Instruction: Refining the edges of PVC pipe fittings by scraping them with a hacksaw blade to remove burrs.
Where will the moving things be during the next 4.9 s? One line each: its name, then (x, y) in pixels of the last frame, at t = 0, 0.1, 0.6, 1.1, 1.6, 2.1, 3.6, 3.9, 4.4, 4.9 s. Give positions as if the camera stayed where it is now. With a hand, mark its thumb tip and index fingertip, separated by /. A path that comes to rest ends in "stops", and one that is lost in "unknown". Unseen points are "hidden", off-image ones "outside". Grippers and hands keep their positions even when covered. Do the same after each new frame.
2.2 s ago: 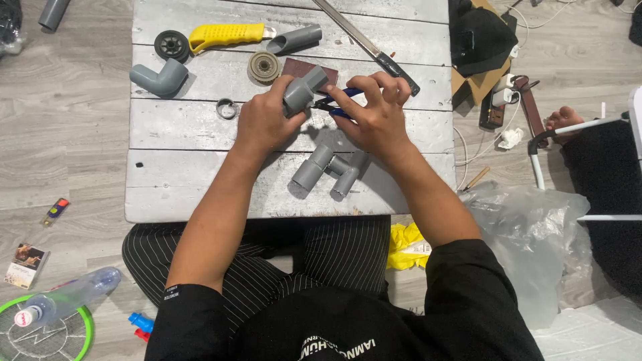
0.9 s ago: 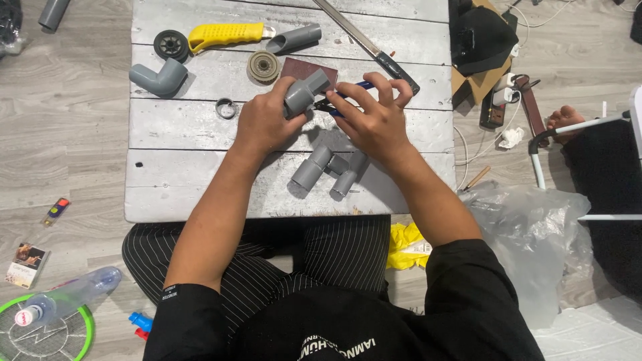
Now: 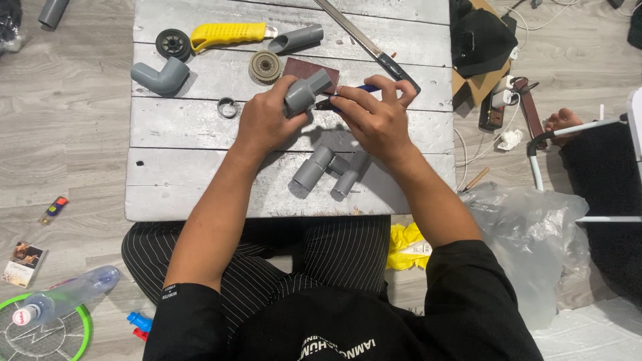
gray PVC valve fitting: (304, 93) (304, 93) (304, 95) (301, 91) (300, 90) (302, 93) (305, 99) (306, 99) (302, 95) (270, 68)
blue-handled flush cutters: (338, 101) (338, 100) (339, 102) (338, 104) (337, 106) (337, 105) (334, 108) (334, 109) (337, 108) (353, 100)
left hand: (306, 116)/(296, 82) (308, 116)/(299, 82) (310, 119)/(299, 86) (308, 116)/(297, 85) (307, 114)/(295, 84) (309, 116)/(298, 86) (313, 124)/(297, 92) (311, 125)/(298, 91) (307, 118)/(296, 84) (286, 89)/(269, 60)
right hand: (337, 108)/(329, 100) (336, 106)/(327, 98) (338, 106)/(330, 108) (338, 108)/(329, 97) (336, 112)/(332, 89) (334, 112)/(332, 90) (337, 112)/(337, 110) (335, 114)/(338, 110) (332, 116)/(341, 110) (340, 113)/(351, 94)

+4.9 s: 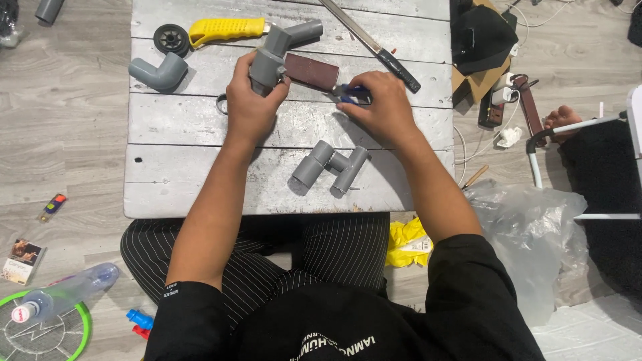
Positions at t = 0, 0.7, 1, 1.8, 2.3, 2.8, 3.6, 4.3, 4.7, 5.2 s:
hacksaw blade with black handle: (365, 38) (365, 40) (378, 21) (278, 78) stops
left hand: (285, 85)/(267, 55) (278, 83)/(274, 75) (279, 85)/(275, 78) (282, 86)/(275, 85) (280, 86)/(272, 84) (281, 86)/(272, 83) (282, 84)/(271, 83) (281, 84)/(274, 83) (282, 85)/(277, 80) (286, 90)/(287, 88)
right hand: (339, 110)/(350, 90) (400, 79)/(405, 68) (394, 56)/(396, 50) (335, 96)/(341, 89) stops

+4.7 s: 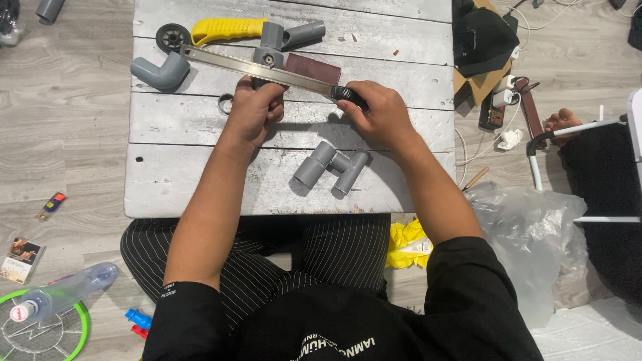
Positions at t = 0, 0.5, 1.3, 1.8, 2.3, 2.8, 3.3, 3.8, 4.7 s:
gray PVC valve fitting: (269, 57) (274, 59) (272, 59) (278, 61) (268, 55) (265, 56) (251, 54) (254, 50) (267, 61)
hacksaw blade with black handle: (281, 76) (277, 78) (296, 81) (279, 81) (292, 77) (292, 81) (275, 80) (272, 70) (282, 75)
left hand: (285, 85)/(280, 80) (289, 90)/(290, 88) (291, 90)/(292, 85) (294, 94)/(293, 93) (287, 89)/(282, 91) (288, 91)/(282, 97) (276, 96)/(275, 71) (234, 54)/(274, 57) (246, 55)/(285, 67)
right hand: (337, 98)/(345, 90) (337, 98)/(342, 88) (353, 89)/(358, 72) (339, 98)/(344, 81) (350, 94)/(354, 74) (349, 95)/(352, 76) (340, 99)/(342, 83) (340, 99)/(344, 91) (341, 104)/(351, 100)

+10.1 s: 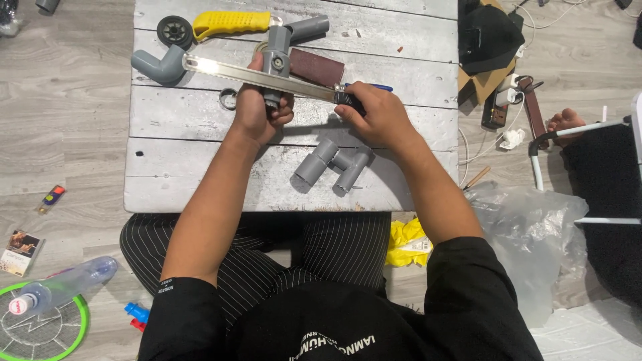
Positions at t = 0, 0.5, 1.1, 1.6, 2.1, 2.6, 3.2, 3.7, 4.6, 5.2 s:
gray PVC valve fitting: (276, 63) (269, 60) (268, 60) (265, 59) (274, 56) (275, 60) (270, 63) (275, 63) (298, 78) (289, 73)
hacksaw blade with black handle: (282, 83) (286, 78) (287, 77) (283, 76) (301, 56) (289, 53) (282, 53) (278, 53) (286, 53) (288, 57)
left hand: (255, 54)/(291, 70) (246, 51)/(289, 66) (245, 51)/(286, 66) (241, 51)/(282, 65) (263, 55)/(279, 48) (285, 65)/(283, 59) (278, 64)/(277, 55) (279, 67)/(283, 63) (308, 83)/(304, 71) (297, 73)/(295, 70)
right hand: (337, 107)/(345, 96) (341, 105)/(348, 97) (342, 105)/(352, 102) (338, 102)/(350, 103) (353, 87)/(352, 94) (340, 97)/(340, 90) (343, 97)/(344, 92) (343, 95)/(342, 88) (344, 92)/(346, 106) (353, 85)/(360, 114)

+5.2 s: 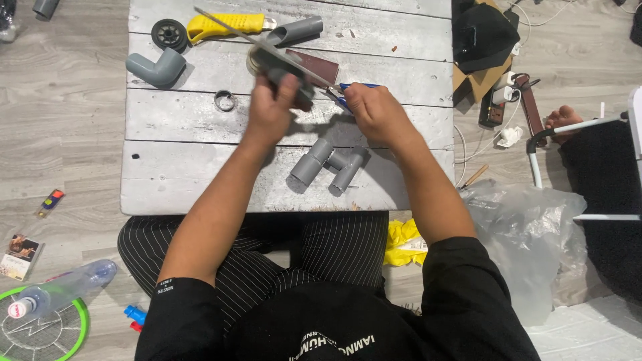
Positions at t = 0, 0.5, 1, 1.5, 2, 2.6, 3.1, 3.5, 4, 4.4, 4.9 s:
gray PVC valve fitting: (283, 74) (281, 73) (282, 71) (269, 69) (268, 70) (256, 67) (275, 78) (282, 79) (279, 77) (279, 79) (293, 83)
left hand: (291, 73)/(289, 70) (289, 73)/(289, 68) (291, 73)/(290, 70) (280, 72)/(276, 61) (278, 75)/(275, 61) (266, 69)/(267, 63) (283, 76)/(283, 70) (290, 85)/(286, 66) (288, 85)/(283, 64) (287, 87)/(282, 72) (306, 92)/(294, 79)
right hand: (347, 85)/(355, 113) (345, 87)/(354, 112) (345, 87)/(354, 114) (343, 89)/(353, 114) (341, 93)/(347, 113) (341, 92)/(350, 118) (340, 92)/(350, 117) (337, 97)/(346, 117) stops

